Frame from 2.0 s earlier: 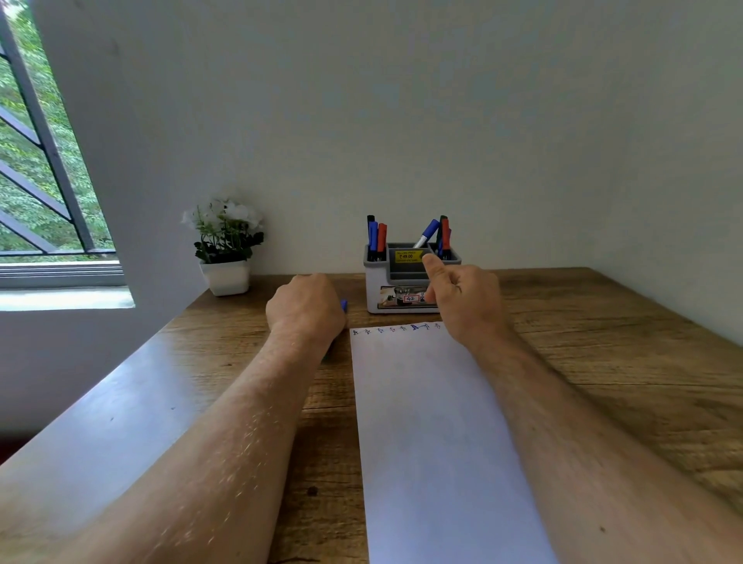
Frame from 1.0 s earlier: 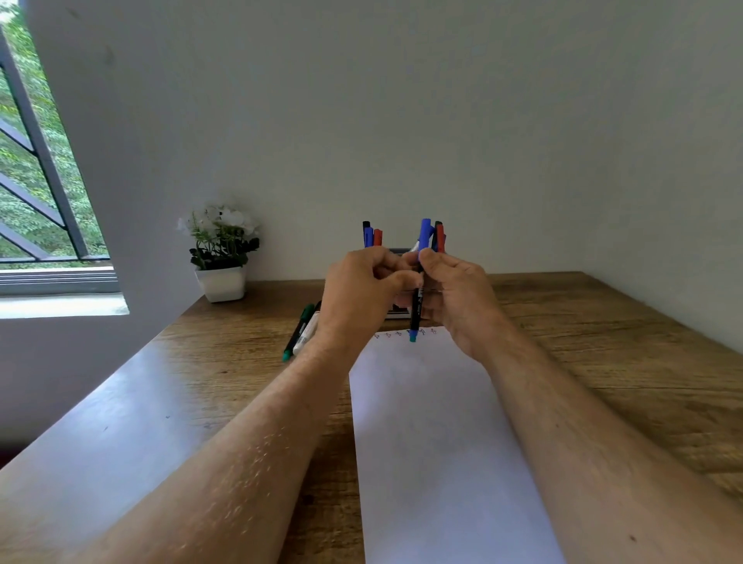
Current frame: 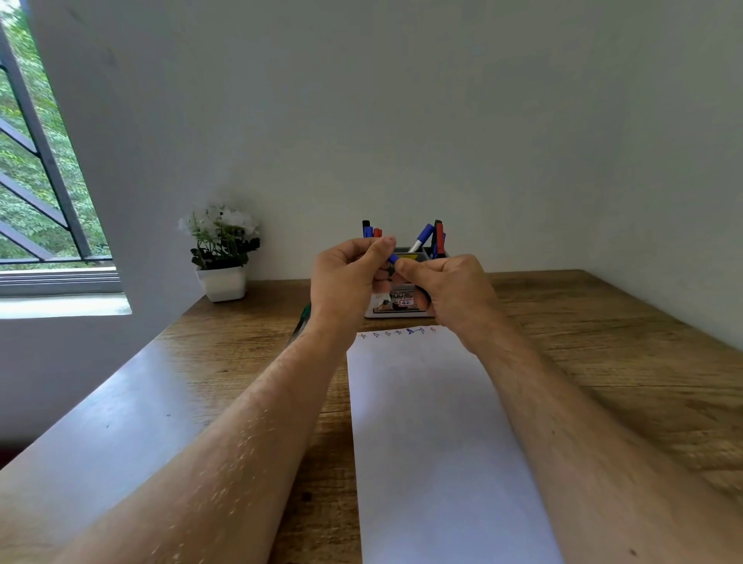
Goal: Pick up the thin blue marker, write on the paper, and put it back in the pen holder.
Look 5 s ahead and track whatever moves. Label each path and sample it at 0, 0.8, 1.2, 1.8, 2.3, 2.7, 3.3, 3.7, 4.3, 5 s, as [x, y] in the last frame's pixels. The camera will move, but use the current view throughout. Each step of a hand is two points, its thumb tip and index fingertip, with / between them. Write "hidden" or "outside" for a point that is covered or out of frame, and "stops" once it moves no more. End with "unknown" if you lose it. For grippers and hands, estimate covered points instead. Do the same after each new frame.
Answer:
thin blue marker: [416, 277] [445, 281] [464, 292] [482, 286] [483, 289] [480, 289] [483, 289] [480, 290] [489, 287] [480, 273]
left hand: [388, 240]/[391, 250] [373, 250]/[372, 240] [382, 270]/[389, 255] [403, 289]/[420, 281] [412, 302]/[430, 294] [412, 301]/[427, 296] [412, 302]/[428, 299] [411, 303]/[428, 298] [408, 296]/[425, 286] [382, 284]/[398, 276]
right hand: [397, 254]/[396, 283] [435, 260]/[413, 269] [455, 264]/[451, 238] [450, 285]/[443, 296] [446, 298]/[452, 308] [443, 299]/[455, 306] [445, 301]/[455, 306] [442, 301]/[453, 307] [450, 294]/[460, 301] [436, 269]/[433, 273]

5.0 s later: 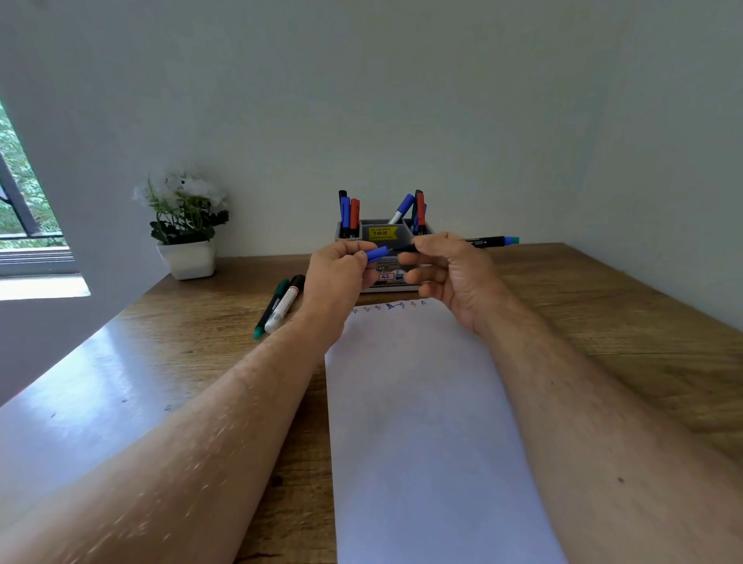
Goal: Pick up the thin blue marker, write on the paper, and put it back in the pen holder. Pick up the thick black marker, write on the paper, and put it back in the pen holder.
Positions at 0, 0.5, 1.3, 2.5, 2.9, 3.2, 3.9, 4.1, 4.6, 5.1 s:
thin blue marker: [460, 243] [436, 246] [376, 255] [343, 184] [358, 216] [359, 214] [338, 199] stops
thick black marker with white barrel: [284, 305] [284, 305] hidden hidden hidden hidden hidden hidden [291, 307] [307, 305]
left hand: [357, 256]/[374, 247] [367, 251]/[380, 247] [325, 228]/[320, 227] [347, 182]/[323, 133] [366, 217]/[349, 176] [358, 214]/[346, 178] [337, 227]/[317, 233] [330, 241]/[306, 245] [318, 303]/[278, 286] [324, 290]/[297, 283]
right hand: [414, 239]/[411, 243] [403, 248]/[410, 242] [395, 254]/[396, 261] [378, 254]/[385, 279] [362, 263]/[379, 292] [361, 263]/[378, 292] [365, 264]/[384, 297] stops

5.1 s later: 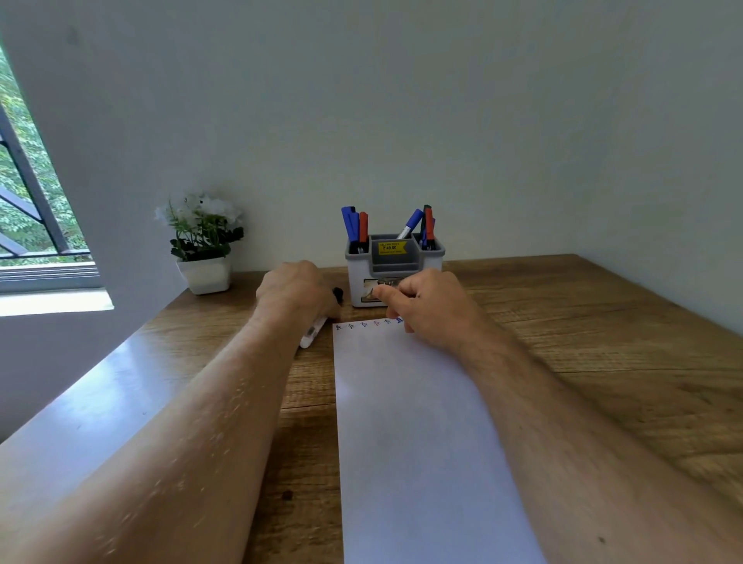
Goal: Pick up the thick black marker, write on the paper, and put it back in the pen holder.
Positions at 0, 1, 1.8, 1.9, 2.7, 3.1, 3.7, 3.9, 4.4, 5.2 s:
thick black marker with white barrel: [319, 320] [408, 269] [418, 269] [420, 270] [460, 285] [480, 240] [485, 261] [482, 270] stops
left hand: [336, 305]/[310, 298] [401, 229]/[396, 237] [394, 223]/[410, 222] [392, 222]/[411, 223] [411, 291]/[411, 296] [423, 319]/[423, 313] [429, 319]/[430, 309] stops
right hand: [374, 283]/[393, 314] [392, 263]/[392, 248] [408, 243]/[400, 269] [408, 239]/[405, 273] [450, 254]/[440, 237] [456, 257]/[448, 233] [456, 272]/[464, 275] [453, 279]/[470, 279] stops

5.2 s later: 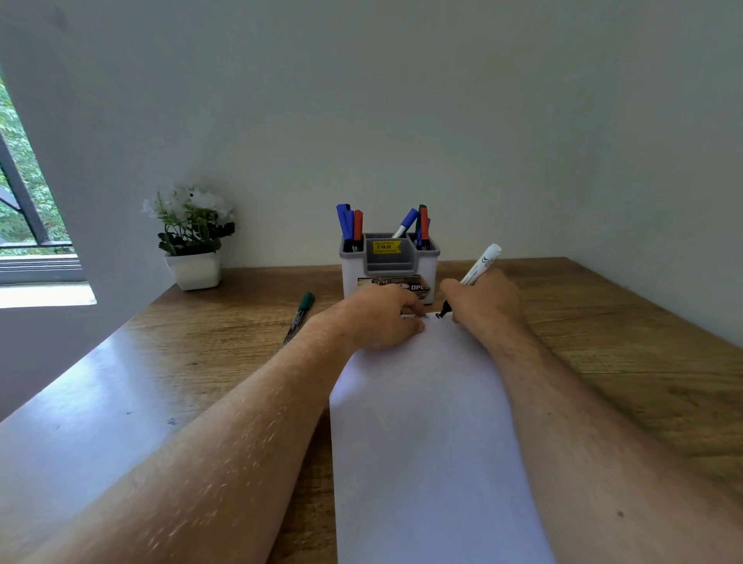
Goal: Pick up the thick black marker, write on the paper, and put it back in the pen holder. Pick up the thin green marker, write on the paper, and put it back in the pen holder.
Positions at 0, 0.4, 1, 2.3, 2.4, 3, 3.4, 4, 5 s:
thick black marker with white barrel: [472, 276] [485, 271] [447, 255] [397, 256] [397, 253] [355, 182] [380, 200] [390, 230] [390, 230]
thin green marker: [297, 320] [297, 320] hidden hidden hidden hidden hidden hidden [314, 308]
left hand: [422, 320]/[421, 309] [413, 287]/[426, 291] [354, 223]/[370, 214] [361, 225]/[364, 227] [371, 227]/[368, 219] [348, 165]/[335, 138] [379, 196]/[381, 173] [373, 205]/[373, 198] [315, 276]/[312, 278]
right hand: [446, 283]/[466, 279] [458, 276]/[464, 280] [461, 245]/[439, 249] [402, 259]/[411, 266] [402, 251]/[412, 261] [403, 250]/[403, 273] [395, 252]/[402, 282] [393, 256]/[398, 285] [388, 259]/[393, 296]

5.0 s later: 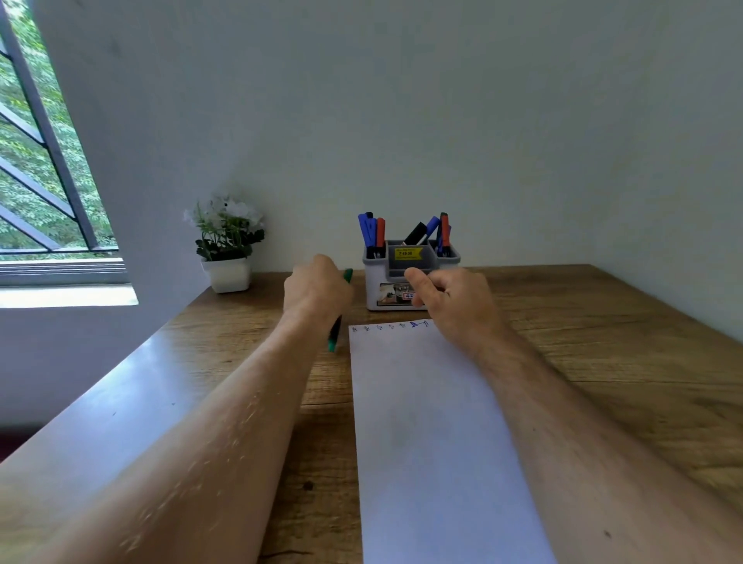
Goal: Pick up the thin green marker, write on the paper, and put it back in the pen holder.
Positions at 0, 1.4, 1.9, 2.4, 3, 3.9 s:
thin green marker: [339, 312] [414, 271] [423, 253] [487, 267] [513, 282] [512, 282]
left hand: [340, 281]/[338, 283] [398, 239]/[400, 250] [377, 224]/[381, 228] [402, 266]/[416, 258] [449, 321]/[450, 311] [449, 321]/[453, 316]
right hand: [411, 266]/[416, 301] [408, 263]/[406, 286] [427, 248]/[430, 289] [495, 254]/[477, 230] [486, 291]/[484, 299] [488, 292]/[494, 295]

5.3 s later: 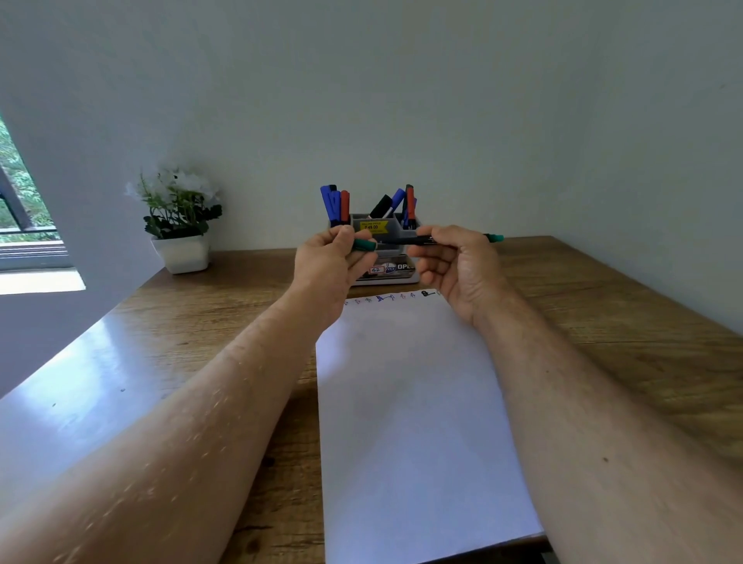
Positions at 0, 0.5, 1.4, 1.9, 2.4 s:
thin green marker: [443, 240] [430, 241] [390, 249] [389, 209] [408, 178]
left hand: [346, 230]/[353, 228] [350, 230]/[357, 231] [348, 232]/[337, 232] [393, 196]/[363, 167] [415, 168]/[406, 137]
right hand: [428, 234]/[414, 235] [419, 235]/[408, 236] [404, 247]/[403, 254] [415, 227]/[402, 243] [441, 225]/[433, 233]

